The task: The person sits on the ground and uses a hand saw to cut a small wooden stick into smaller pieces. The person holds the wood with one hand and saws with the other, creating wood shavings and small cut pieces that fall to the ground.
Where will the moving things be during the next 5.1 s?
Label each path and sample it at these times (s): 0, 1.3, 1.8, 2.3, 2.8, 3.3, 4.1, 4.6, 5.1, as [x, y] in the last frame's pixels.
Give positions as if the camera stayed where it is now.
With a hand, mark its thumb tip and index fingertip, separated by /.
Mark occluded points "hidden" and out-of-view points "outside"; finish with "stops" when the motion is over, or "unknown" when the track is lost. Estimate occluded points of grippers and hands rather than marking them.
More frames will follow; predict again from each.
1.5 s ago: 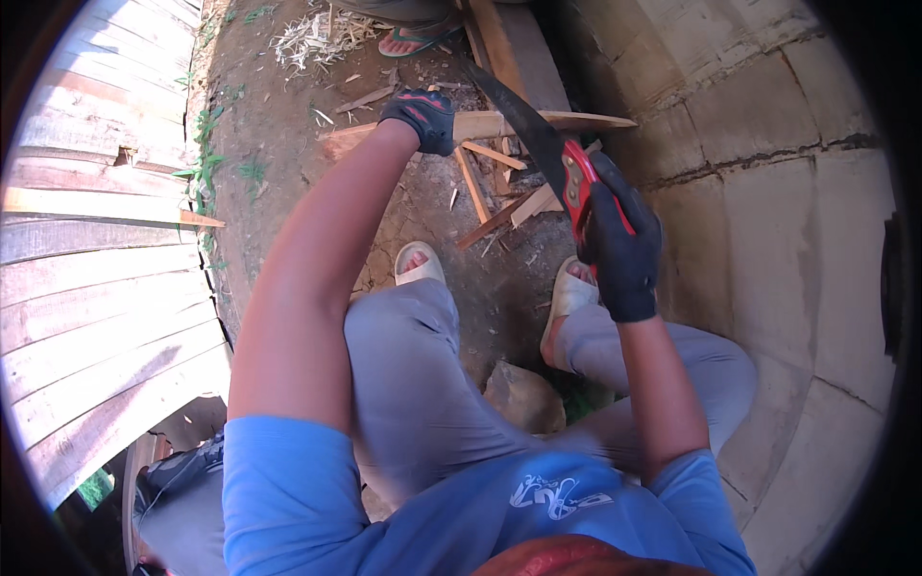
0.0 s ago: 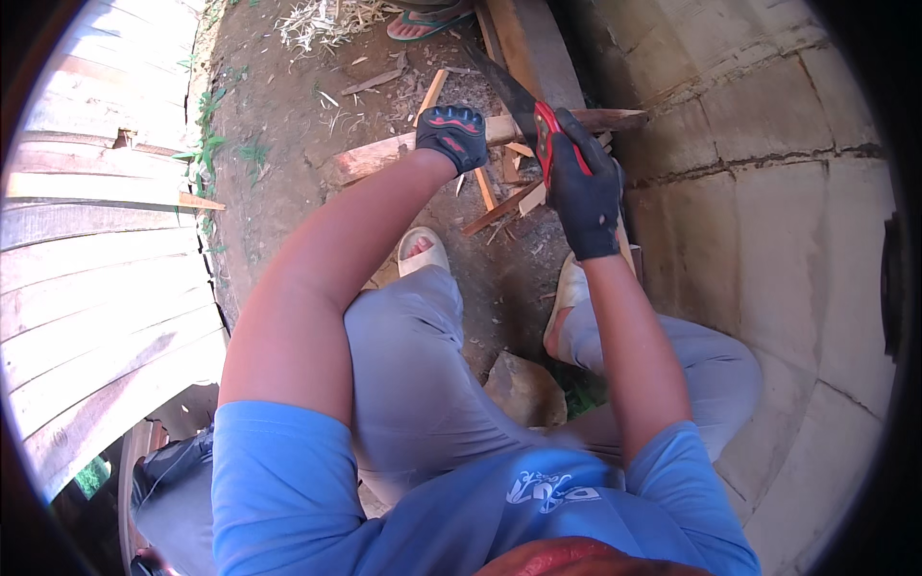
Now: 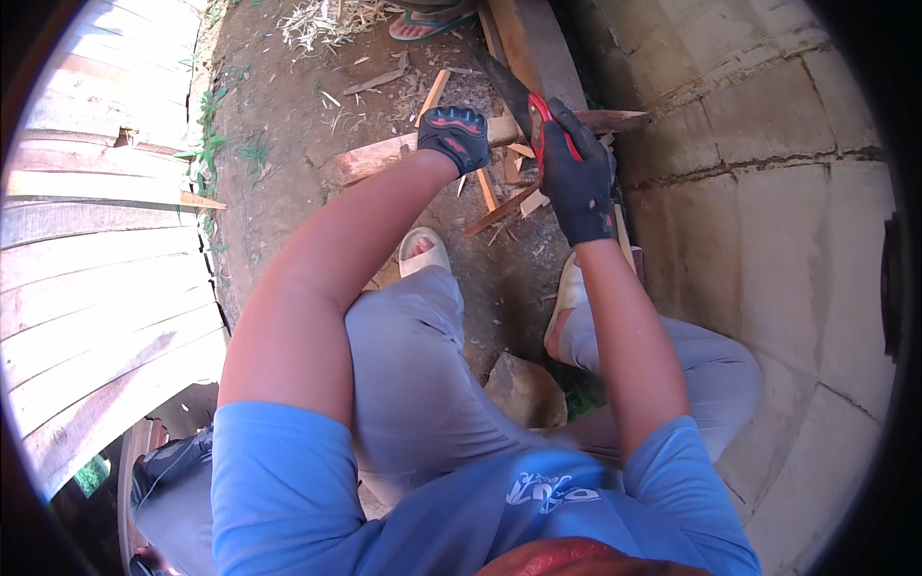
hand saw with red handle: [527, 115] [525, 115] [590, 239] [526, 122] [540, 159] [556, 196] [556, 192] [521, 121] [525, 112]
right hand: [553, 127]/[556, 108] [555, 139]/[559, 118] [629, 297]/[634, 260] [559, 163]/[563, 139] [578, 200]/[580, 170] [583, 243]/[591, 208] [589, 250]/[593, 219] [545, 145]/[551, 124] [559, 146]/[562, 126]

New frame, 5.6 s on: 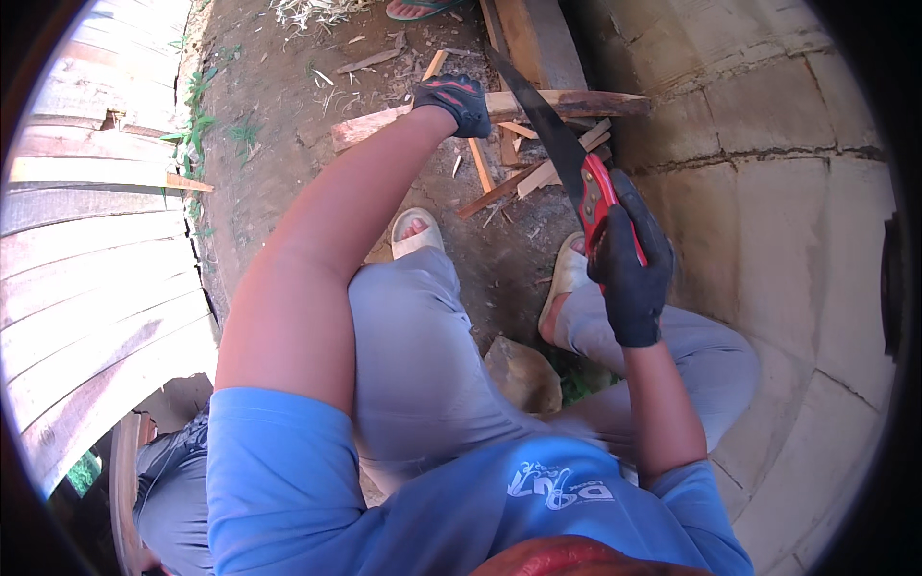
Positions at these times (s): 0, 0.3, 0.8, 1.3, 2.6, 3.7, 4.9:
hand saw with red handle: [571, 161] [521, 80] [528, 74] [529, 83] [727, 146] [700, 142] [649, 170]
long wooden stick: [493, 105] [492, 104] [496, 106] [495, 109] [548, 120] [497, 94] [501, 101]
left hand: [482, 127]/[468, 104] [480, 121]/[464, 99] [478, 125]/[466, 105] [476, 126]/[460, 108] [524, 136]/[458, 94] [419, 120]/[403, 97] [443, 133]/[421, 113]
right hand: [619, 210]/[617, 183] [552, 93]/[555, 77] [573, 88]/[562, 81] [582, 106]/[574, 113] [732, 189]/[741, 155] [711, 190]/[717, 153] [671, 224]/[681, 178]

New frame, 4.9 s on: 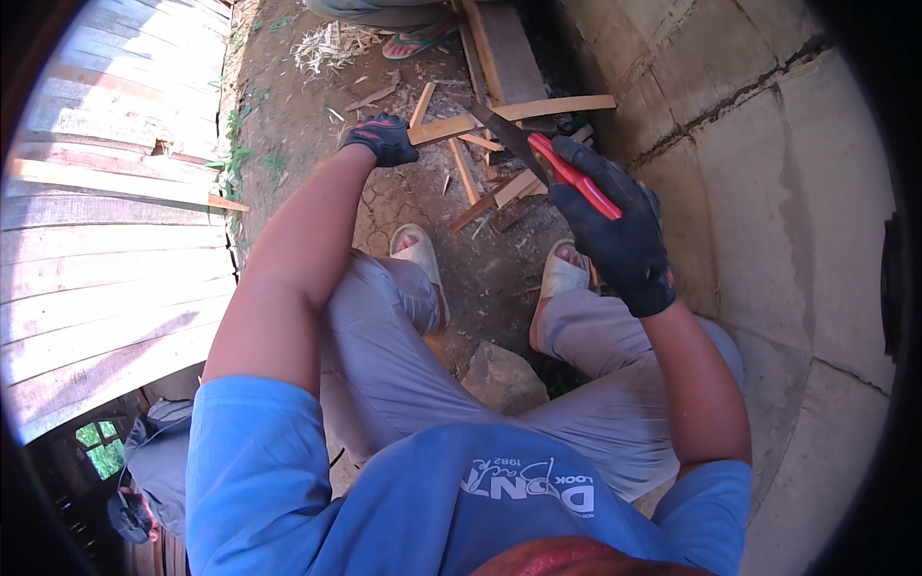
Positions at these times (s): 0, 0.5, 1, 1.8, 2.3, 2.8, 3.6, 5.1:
hand saw with red handle: [524, 147] [563, 152] [567, 139] [568, 171] [588, 203] [467, 102] [468, 104] [566, 216]
long wooden stick: [467, 122] [484, 115] [482, 117] [469, 124] [465, 137] stops
left hand: [416, 155]/[401, 141] [410, 156]/[395, 139] [408, 155]/[398, 137] [433, 147]/[425, 131] [432, 152]/[428, 145] [441, 158]/[437, 149] [435, 153]/[432, 148] [439, 143]/[436, 142]
right hand: [562, 194]/[566, 148] [594, 191]/[594, 156] [610, 177]/[605, 144] [642, 199]/[632, 162] [656, 251]/[654, 220] [507, 124]/[511, 100] [503, 114]/[502, 101] [619, 259]/[615, 228]

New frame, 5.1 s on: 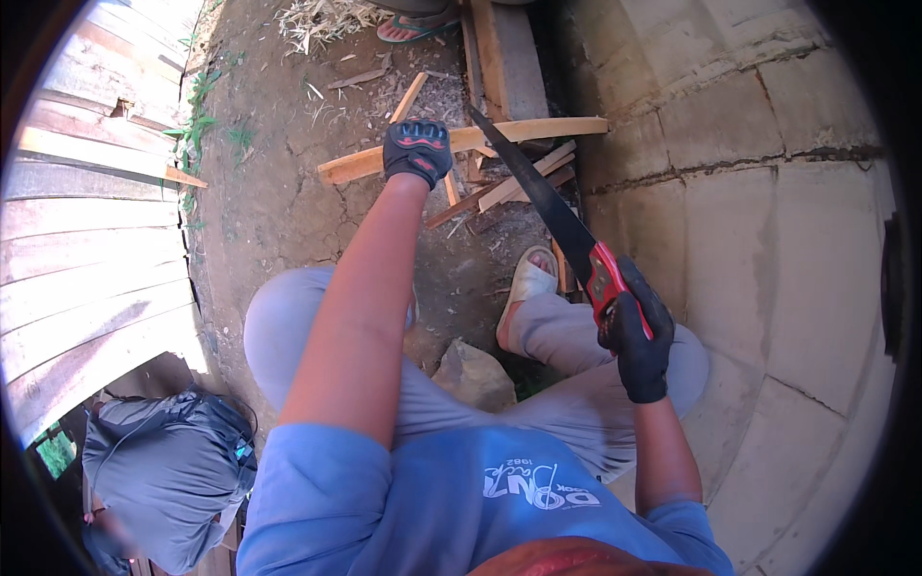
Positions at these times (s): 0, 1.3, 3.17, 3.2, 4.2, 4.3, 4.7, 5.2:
hand saw with red handle: [575, 242] [539, 199] [470, 96] [472, 100] [481, 102] [482, 107] [529, 191] [479, 115]
long wooden stick: [464, 138] [461, 139] [457, 137] [456, 139] [461, 124] stops
left hand: [437, 141]/[432, 139] [438, 141]/[434, 140] [437, 140]/[433, 138] [436, 141]/[431, 139] [438, 131]/[428, 120] stops
right hand: [620, 287]/[617, 259] [585, 239]/[584, 213] [503, 118]/[505, 100] [503, 120]/[504, 102] [505, 121]/[509, 101] [513, 144]/[518, 120] [565, 240]/[569, 210] [494, 153]/[495, 122]

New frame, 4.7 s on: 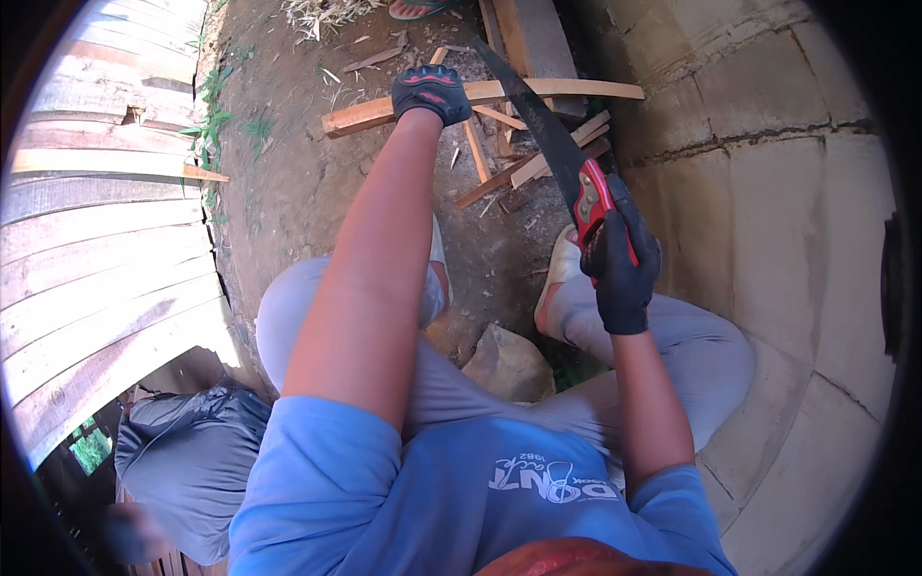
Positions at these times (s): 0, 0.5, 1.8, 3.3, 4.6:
hand saw with red handle: [565, 161] [503, 81] [508, 72] [591, 174] [603, 172]
right hand: [607, 215]/[610, 182] [523, 121]/[522, 88] [521, 106]/[520, 80] [618, 233]/[625, 198] [626, 230]/[633, 196]

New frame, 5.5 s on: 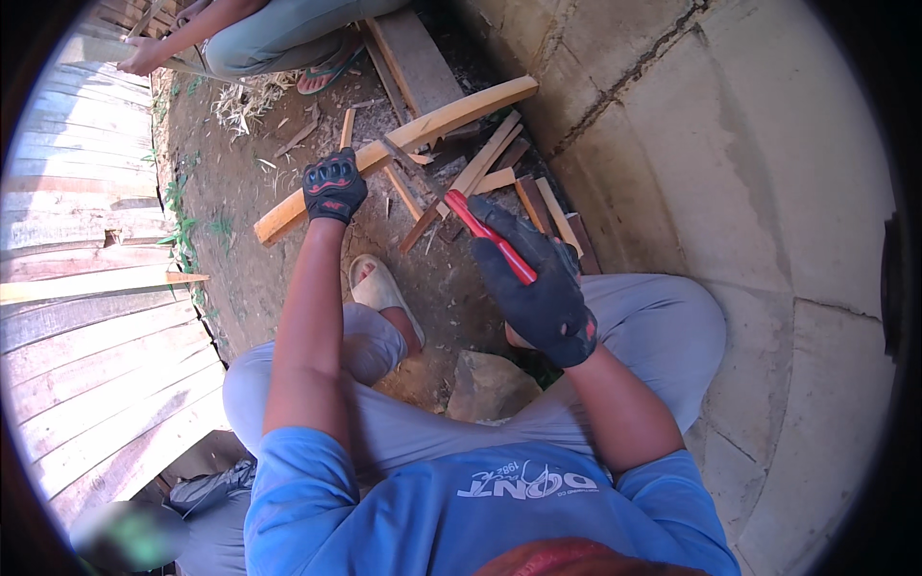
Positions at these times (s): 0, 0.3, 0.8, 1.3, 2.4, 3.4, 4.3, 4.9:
hand saw with red handle: [439, 193] [449, 185] [452, 182] [442, 194] [465, 197] [482, 222] [471, 233] [365, 126]
left hand: [351, 172]/[348, 164] [345, 155]/[343, 150] [349, 155]/[347, 150] [357, 160]/[355, 156] [360, 162]/[358, 158] [364, 159]/[364, 157] stops
right hand: [480, 253]/[484, 209] [496, 240]/[494, 200] [498, 229]/[496, 194] [495, 230]/[490, 197] [547, 216]/[532, 184] [545, 258]/[539, 223] [521, 271]/[519, 234] [405, 138]/[404, 120]

